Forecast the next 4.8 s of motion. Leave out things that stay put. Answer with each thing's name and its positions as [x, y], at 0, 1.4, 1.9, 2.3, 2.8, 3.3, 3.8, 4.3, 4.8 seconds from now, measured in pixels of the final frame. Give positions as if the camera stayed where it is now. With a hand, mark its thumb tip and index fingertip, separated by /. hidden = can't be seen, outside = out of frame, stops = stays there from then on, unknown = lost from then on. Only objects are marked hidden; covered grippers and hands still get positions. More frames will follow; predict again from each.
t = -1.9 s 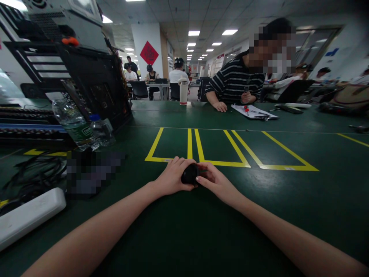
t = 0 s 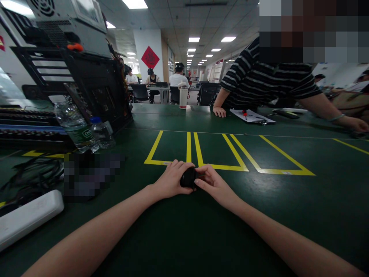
left hand: [192, 190]/[195, 169] [193, 191]/[195, 169] [195, 192]/[196, 168] [196, 186]/[195, 169] [195, 183]/[196, 168] [195, 184]/[195, 169] [195, 183]/[195, 169] [195, 182]/[195, 168] [194, 180]/[195, 168]

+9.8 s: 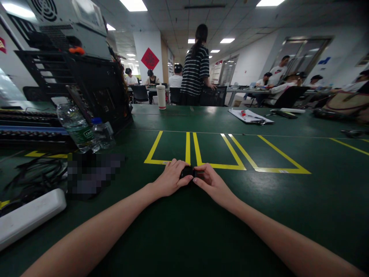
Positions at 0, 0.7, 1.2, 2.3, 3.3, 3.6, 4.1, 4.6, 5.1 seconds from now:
black computer mouse: [187, 172] [187, 172] [187, 172] [191, 174] outside [133, 206] [195, 171] [194, 177] [192, 178]
left hand: [192, 176]/[191, 169] [192, 176]/[190, 170] [192, 173]/[189, 171] [198, 185]/[194, 166] unknown
right hand: [196, 180]/[194, 170] [196, 181]/[194, 171] [199, 180]/[196, 170] [194, 192]/[198, 169] outside/[46, 256] [138, 216]/[139, 199] [201, 167]/[201, 166] [200, 178]/[200, 165] [198, 180]/[199, 167]

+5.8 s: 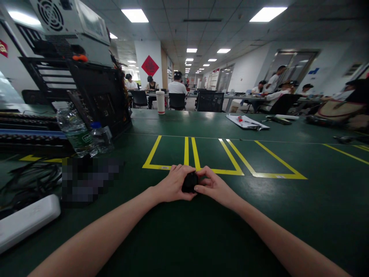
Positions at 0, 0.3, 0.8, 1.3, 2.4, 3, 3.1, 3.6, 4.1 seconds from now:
right hand: [196, 188]/[197, 178] [196, 185]/[195, 176] [196, 191]/[198, 178] [196, 188]/[196, 176] [196, 181]/[194, 175] [196, 181]/[195, 175] [196, 184]/[196, 175] [197, 181]/[195, 175] [197, 180]/[196, 175]

